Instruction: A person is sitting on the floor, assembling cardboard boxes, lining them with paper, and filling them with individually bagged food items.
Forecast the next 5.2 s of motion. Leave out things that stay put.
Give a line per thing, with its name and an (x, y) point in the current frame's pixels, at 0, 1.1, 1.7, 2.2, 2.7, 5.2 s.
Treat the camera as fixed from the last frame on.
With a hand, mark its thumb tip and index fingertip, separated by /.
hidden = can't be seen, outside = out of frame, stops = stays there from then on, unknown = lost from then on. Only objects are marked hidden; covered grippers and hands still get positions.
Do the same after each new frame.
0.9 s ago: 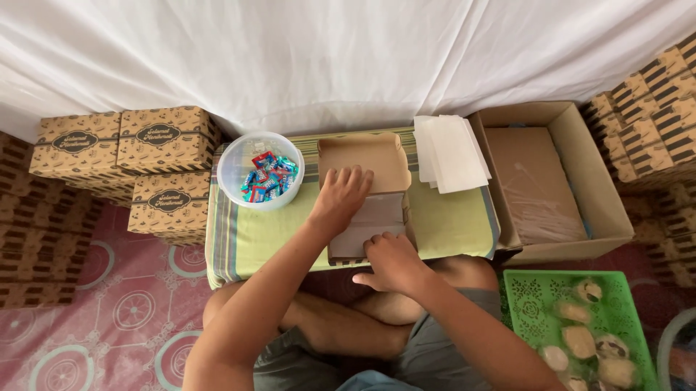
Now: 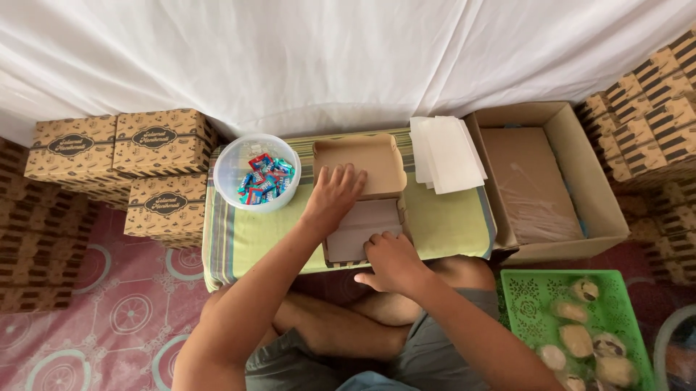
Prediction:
clear plastic bag: (536, 210) (536, 210) (536, 210) (536, 210) (536, 210) (530, 190)
left hand: (328, 210)/(359, 173) (348, 188)/(358, 170) (366, 271)/(359, 238) (357, 282)/(361, 252) (334, 302)/(307, 280) unknown
right hand: (359, 277)/(372, 249) (337, 260)/(368, 231) (366, 293)/(376, 258) (406, 278)/(406, 247) (572, 230)/(577, 218) (536, 208)/(545, 195)

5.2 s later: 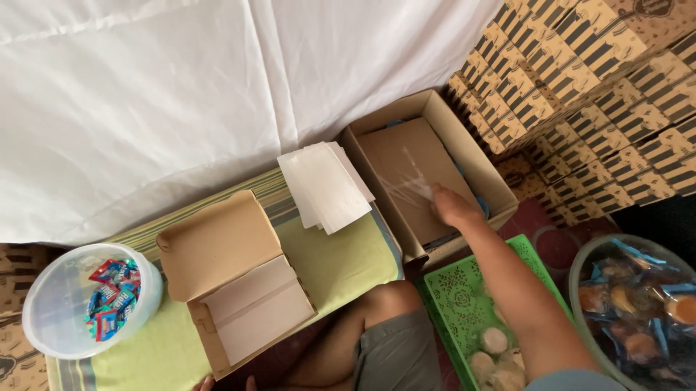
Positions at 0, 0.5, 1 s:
clear plastic bag: (420, 190) (427, 167) (462, 178)
right hand: (432, 205)/(437, 189) (432, 184)/(437, 179) (452, 174)/(449, 172)

